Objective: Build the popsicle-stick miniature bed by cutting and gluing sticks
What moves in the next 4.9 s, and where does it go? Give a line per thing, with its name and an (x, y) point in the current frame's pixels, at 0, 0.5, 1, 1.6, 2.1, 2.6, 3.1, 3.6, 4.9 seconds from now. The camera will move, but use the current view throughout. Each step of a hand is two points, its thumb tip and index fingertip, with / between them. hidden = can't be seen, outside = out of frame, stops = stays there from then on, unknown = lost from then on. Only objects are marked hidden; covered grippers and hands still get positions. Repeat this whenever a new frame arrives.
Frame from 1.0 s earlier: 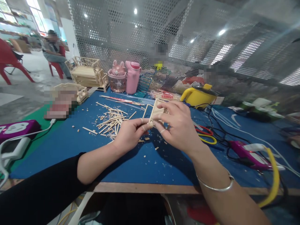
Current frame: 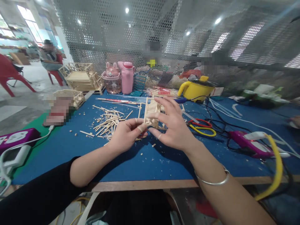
left hand: (150, 124)/(150, 123) (149, 123)/(148, 123) (150, 125)/(150, 122) (149, 124)/(148, 127) (148, 125)/(146, 129) (148, 128)/(148, 125) (148, 126)/(147, 129) (146, 125)/(145, 128) (145, 129)/(146, 131)
right hand: (152, 127)/(147, 118) (151, 124)/(149, 122) (152, 121)/(149, 122) (152, 123)/(148, 122) (152, 124)/(147, 120) (150, 122)/(147, 123) (150, 123)/(147, 124) (162, 120)/(154, 116) (162, 120)/(156, 110)

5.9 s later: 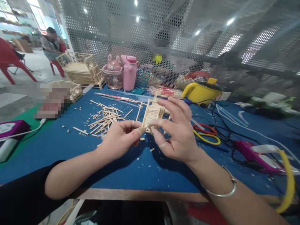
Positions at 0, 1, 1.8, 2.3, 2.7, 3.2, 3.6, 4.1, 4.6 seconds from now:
miniature wooden stick bed frame: (152, 116) (155, 118) (146, 113) stops
tiny wooden stick piece: (147, 127) (181, 135) (176, 184) (172, 192) (162, 178) (151, 169) (149, 166) (158, 155) (155, 160)
scissors with yellow and red handles: (197, 131) (197, 131) (197, 131) (197, 131) (197, 131) (194, 129) (206, 140) (198, 177) (173, 171)
left hand: (145, 129)/(144, 135) (149, 135)/(147, 132) (133, 126)/(135, 129) (151, 156)/(152, 145) (163, 181)/(163, 186) (155, 172)/(153, 172) (150, 167)/(150, 175) (157, 155)/(158, 160) (154, 163)/(160, 165)
right hand: (155, 128)/(150, 125) (183, 138)/(180, 136) (183, 187)/(178, 186) (180, 193)/(175, 193) (171, 185)/(165, 176) (209, 137)/(194, 125) (217, 147)/(206, 133) (191, 180)/(182, 155) (156, 184)/(164, 155)

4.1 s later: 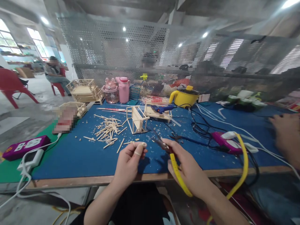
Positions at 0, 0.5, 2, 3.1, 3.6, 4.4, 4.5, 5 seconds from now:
scissors with yellow and red handles: (171, 155) (157, 155) (158, 160) (157, 158) (159, 154) (157, 158) stops
left hand: (143, 144)/(146, 149) (141, 148)/(146, 151) (140, 153)/(146, 153) stops
right hand: (168, 158)/(160, 142) (146, 165)/(150, 145) (147, 172)/(149, 151) (146, 180)/(148, 149) (144, 170)/(150, 149) (145, 173)/(152, 146) (145, 173)/(151, 146) (145, 169)/(149, 147)

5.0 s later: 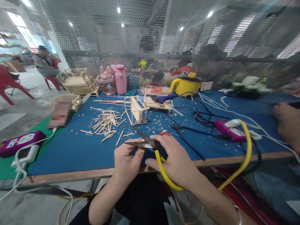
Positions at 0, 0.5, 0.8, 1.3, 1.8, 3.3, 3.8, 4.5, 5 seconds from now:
scissors with yellow and red handles: (157, 149) (156, 147) (156, 148) (165, 141) (159, 136) (156, 148) (156, 146) (159, 149) (159, 144)
left hand: (141, 146)/(145, 141) (141, 146)/(145, 143) (140, 146)/(145, 145) (144, 142)/(147, 142) (146, 144)/(151, 143) (140, 142)/(145, 139) (140, 143)/(146, 141) stops
right hand: (147, 160)/(150, 139) (145, 156)/(151, 135) (145, 156)/(150, 138) (151, 145)/(153, 136) (148, 140)/(147, 129) (146, 164)/(148, 141) (145, 163)/(149, 138) (150, 162)/(152, 144) (145, 156)/(150, 139)

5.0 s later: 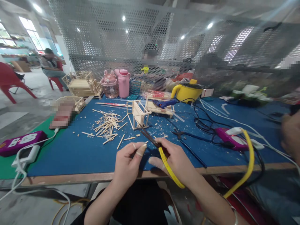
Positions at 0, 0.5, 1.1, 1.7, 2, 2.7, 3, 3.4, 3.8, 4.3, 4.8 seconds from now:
miniature wooden stick bed frame: (138, 114) (138, 114) (138, 114) (138, 114) (138, 114) (136, 113) (137, 113) (137, 114) (144, 113) (152, 118) (148, 113)
tiny wooden stick piece: (146, 143) (146, 142) (145, 139) (140, 130) (139, 126) hidden hidden hidden hidden hidden hidden
scissors with yellow and red handles: (160, 149) (213, 139) (194, 131) stops
left hand: (145, 147)/(148, 147) (145, 146)/(147, 150) (146, 140)/(146, 145) (143, 122)/(143, 127) (129, 118)/(131, 117) (132, 129)/(134, 112) (132, 129)/(135, 114) (133, 129)/(135, 115) (139, 121)/(138, 106) (146, 126)/(141, 113) (144, 120)/(136, 107)
right hand: (146, 161)/(151, 144) (203, 144)/(212, 138) (159, 136)/(155, 132) (145, 123)/(143, 123) (141, 126)/(140, 126) (138, 127)/(140, 129) (138, 128)/(139, 130) (144, 121)/(140, 116) (146, 103)/(145, 105) (153, 114)/(147, 110) (153, 106)/(146, 105)

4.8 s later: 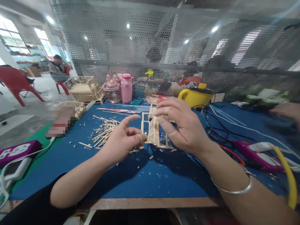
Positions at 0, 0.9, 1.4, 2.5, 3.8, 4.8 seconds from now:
miniature wooden stick bed frame: (154, 128) (145, 129) (147, 129) (148, 133) (150, 135) (149, 132)
left hand: (148, 135)/(139, 116) (138, 139)/(134, 115) (145, 146)/(136, 117) (140, 141)/(130, 119) stops
right hand: (160, 118)/(152, 116) (146, 137)/(145, 140) (147, 139)/(146, 144) (154, 139)/(146, 141) (174, 113)/(169, 109) (167, 111)/(167, 114)

